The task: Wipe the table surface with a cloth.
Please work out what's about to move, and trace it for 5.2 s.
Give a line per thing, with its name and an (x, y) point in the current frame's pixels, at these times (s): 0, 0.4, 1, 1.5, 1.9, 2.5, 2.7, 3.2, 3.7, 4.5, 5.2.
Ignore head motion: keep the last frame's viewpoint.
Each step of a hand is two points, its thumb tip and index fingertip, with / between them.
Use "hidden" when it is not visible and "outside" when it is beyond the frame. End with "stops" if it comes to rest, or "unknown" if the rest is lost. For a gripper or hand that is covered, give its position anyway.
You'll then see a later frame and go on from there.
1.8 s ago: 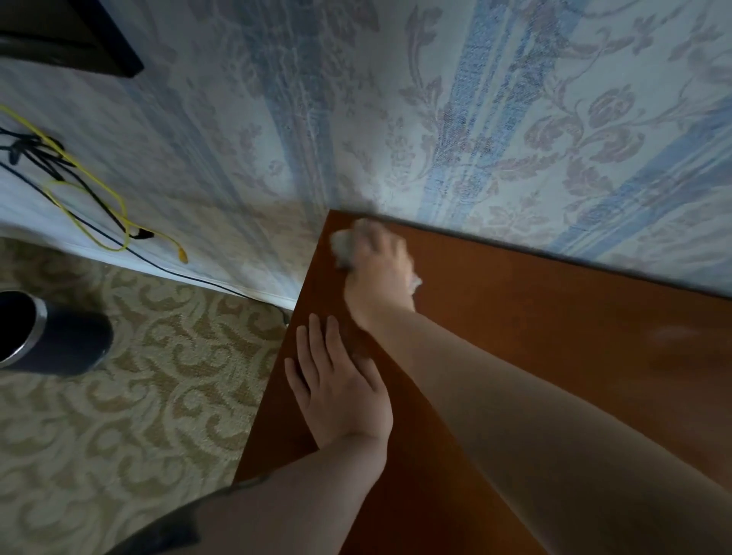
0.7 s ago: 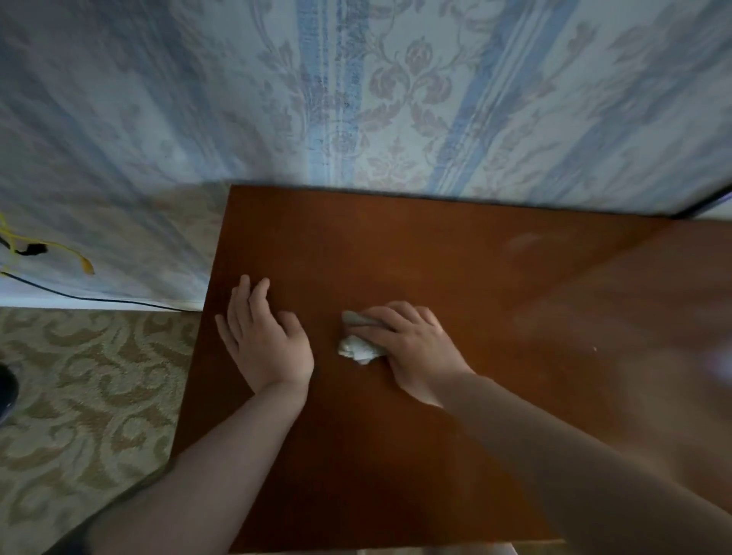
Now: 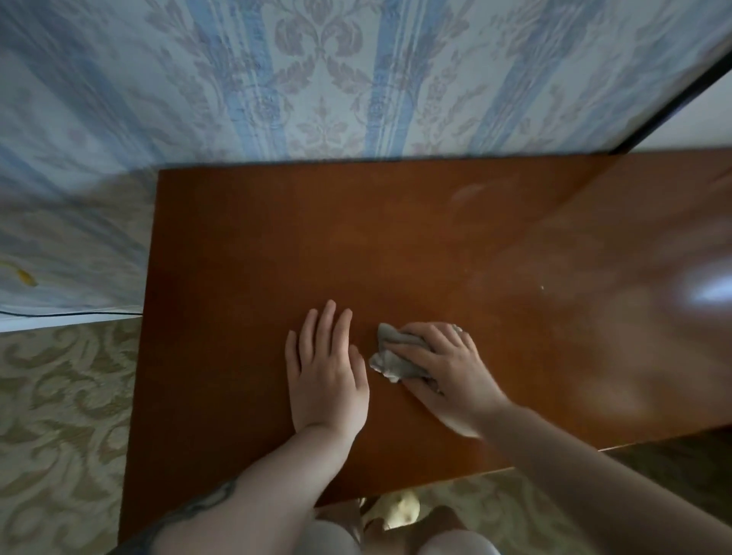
small gray cloth: (400, 354) (389, 390) (369, 414) (516, 370) (500, 352) (475, 365) (450, 336) (469, 319) (482, 309) (445, 283) (455, 298)
left hand: (351, 345)/(345, 314) (344, 345)/(345, 313) (346, 350)/(340, 311) (372, 357)/(345, 325) (371, 356)/(345, 327) (372, 357)/(346, 328) (371, 358)/(345, 329) (375, 355)/(348, 329) (399, 300)/(391, 271) (396, 291)/(383, 266) (395, 292)/(381, 266)
right hand: (407, 373)/(389, 344) (381, 424)/(384, 380) (392, 432)/(375, 396) (513, 396)/(529, 358) (500, 367)/(513, 339) (469, 401)/(484, 357) (466, 355)/(455, 312) (478, 324)/(478, 292) (490, 326)/(495, 292) (461, 299)/(454, 261) (458, 329)/(455, 278)

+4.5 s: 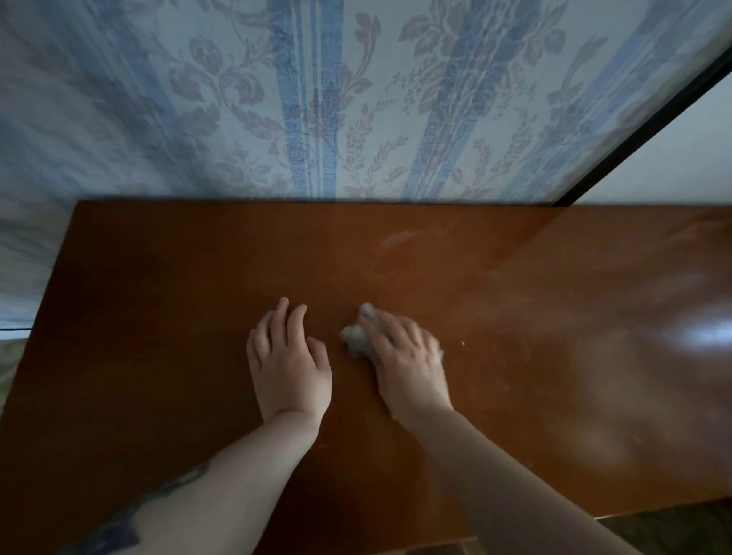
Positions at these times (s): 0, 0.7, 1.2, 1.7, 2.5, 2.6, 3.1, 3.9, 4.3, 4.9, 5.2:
small gray cloth: (363, 334) (369, 352) (361, 328) (345, 289) (355, 256) (330, 248) (344, 226) (368, 312) (434, 355) (478, 476) (524, 421)
left hand: (307, 341)/(299, 313) (308, 341)/(297, 313) (316, 307)/(297, 280) (316, 311)/(298, 284) (316, 306)/(295, 284) (316, 305)/(296, 283) (316, 305)/(296, 282) (317, 306)/(300, 282) (350, 355)/(345, 317) (397, 402)/(394, 365) (450, 415)/(437, 377)
right hand: (380, 352)/(372, 312) (372, 384)/(369, 331) (371, 342)/(353, 308) (364, 302)/(341, 276) (365, 284)/(359, 244) (351, 264)/(327, 232) (367, 239)/(346, 200) (377, 335)/(365, 290) (423, 386)/(436, 339) (494, 510)/(481, 460) (512, 450)/(527, 407)

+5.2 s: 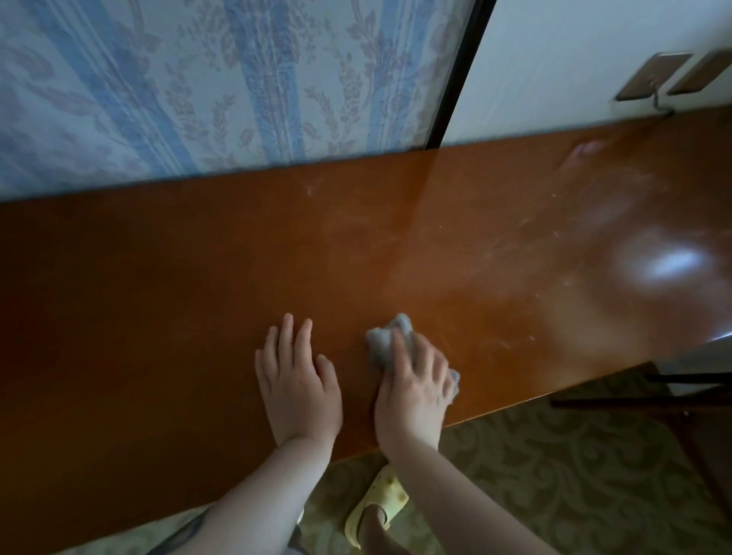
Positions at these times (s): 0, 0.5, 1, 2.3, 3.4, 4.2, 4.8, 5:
small gray cloth: (393, 347) (379, 340) (380, 353) (334, 325) (346, 323) (341, 253) (324, 281) (359, 231)
left hand: (316, 353)/(305, 322) (320, 353)/(304, 319) (320, 354)/(305, 320) (297, 349)/(283, 323) (293, 318)/(290, 298) (280, 287)/(276, 262) stops
right hand: (387, 376)/(393, 332) (388, 360)/(378, 323) (380, 375)/(373, 342) (341, 342)/(333, 315) (356, 333)/(338, 311) (347, 270)/(348, 239) (339, 293)/(319, 278) (366, 246)/(364, 221)

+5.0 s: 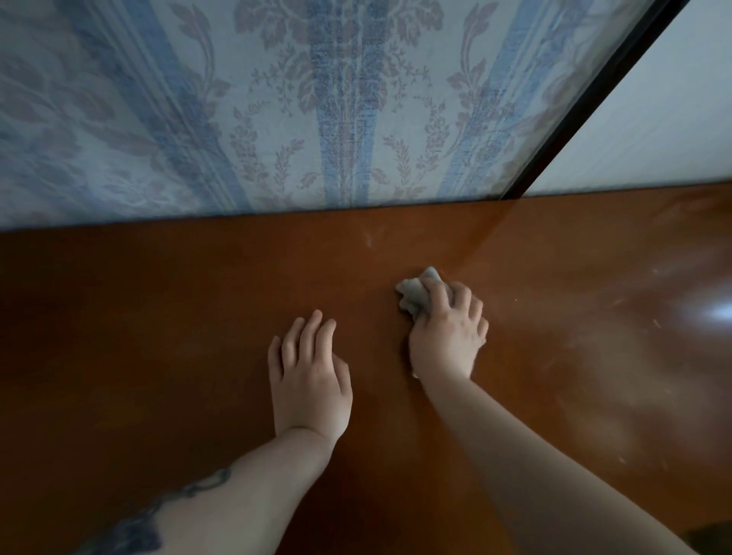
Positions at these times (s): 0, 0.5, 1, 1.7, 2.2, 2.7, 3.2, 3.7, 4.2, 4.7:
small gray cloth: (422, 295) (428, 274) (403, 256) (399, 231) (405, 224) (397, 266) (390, 327) (362, 476) outside (404, 550)
left hand: (332, 356)/(329, 327) (321, 297)/(308, 262) (320, 296)/(306, 264) (322, 295)/(307, 265) (323, 296)/(308, 263) (289, 309)/(296, 284) (282, 367)/(287, 335) (308, 428)/(312, 387) (351, 476)/(350, 432) (324, 473)/(319, 429)
right hand: (428, 315)/(429, 284) (429, 295)/(434, 263) (403, 279)/(406, 242) (411, 241)/(396, 212) (415, 226)/(400, 200) (401, 289)/(395, 257) (380, 347)/(390, 308) (350, 509)/(329, 475) outside/(425, 546) outside/(366, 542)

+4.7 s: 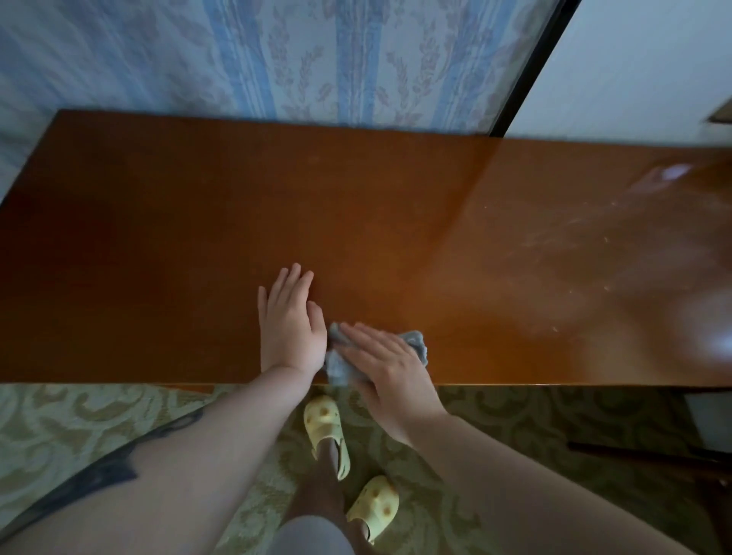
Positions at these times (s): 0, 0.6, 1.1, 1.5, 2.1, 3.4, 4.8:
small gray cloth: (360, 356) (353, 351) (274, 307) (336, 274) (326, 283) (413, 302) (377, 230)
left hand: (306, 296)/(306, 268) (305, 295)/(313, 273) (218, 285)/(232, 264) (195, 285)/(216, 261) (201, 283)/(221, 260) (324, 282)/(315, 251) (307, 235)/(302, 208)
right hand: (355, 375)/(331, 345) (329, 365)/(314, 328) (262, 322)/(262, 290) (330, 278)/(336, 256) (327, 289)/(330, 262) (414, 312)/(412, 285) (366, 238)/(373, 210)

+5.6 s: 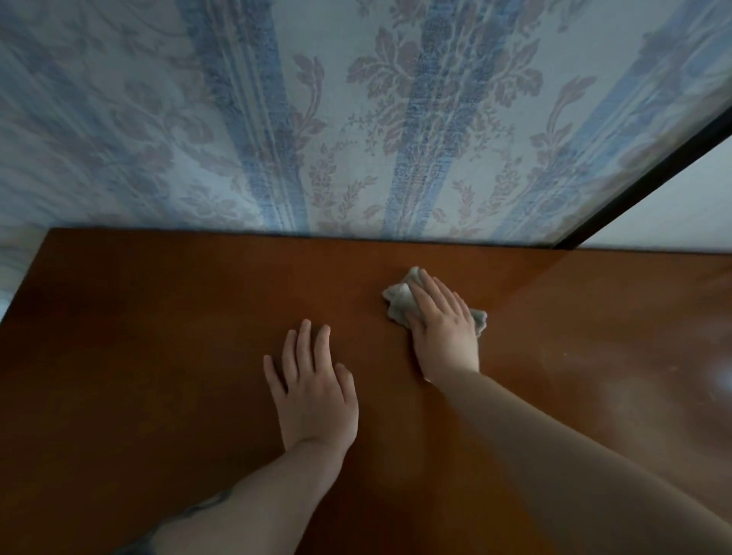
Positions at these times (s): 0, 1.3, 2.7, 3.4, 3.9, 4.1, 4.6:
small gray cloth: (416, 303) (457, 318) (537, 446) outside (670, 553) (626, 498) (629, 512)
left hand: (337, 364)/(322, 331) (337, 362)/(324, 326) (507, 501)/(477, 444) (557, 493)/(525, 445) (555, 488)/(529, 438) stops
right hand: (414, 312)/(413, 283) (456, 330)/(450, 297) (533, 470)/(530, 422) outside outside/(652, 528) (618, 523)/(617, 471) (624, 530)/(616, 485)

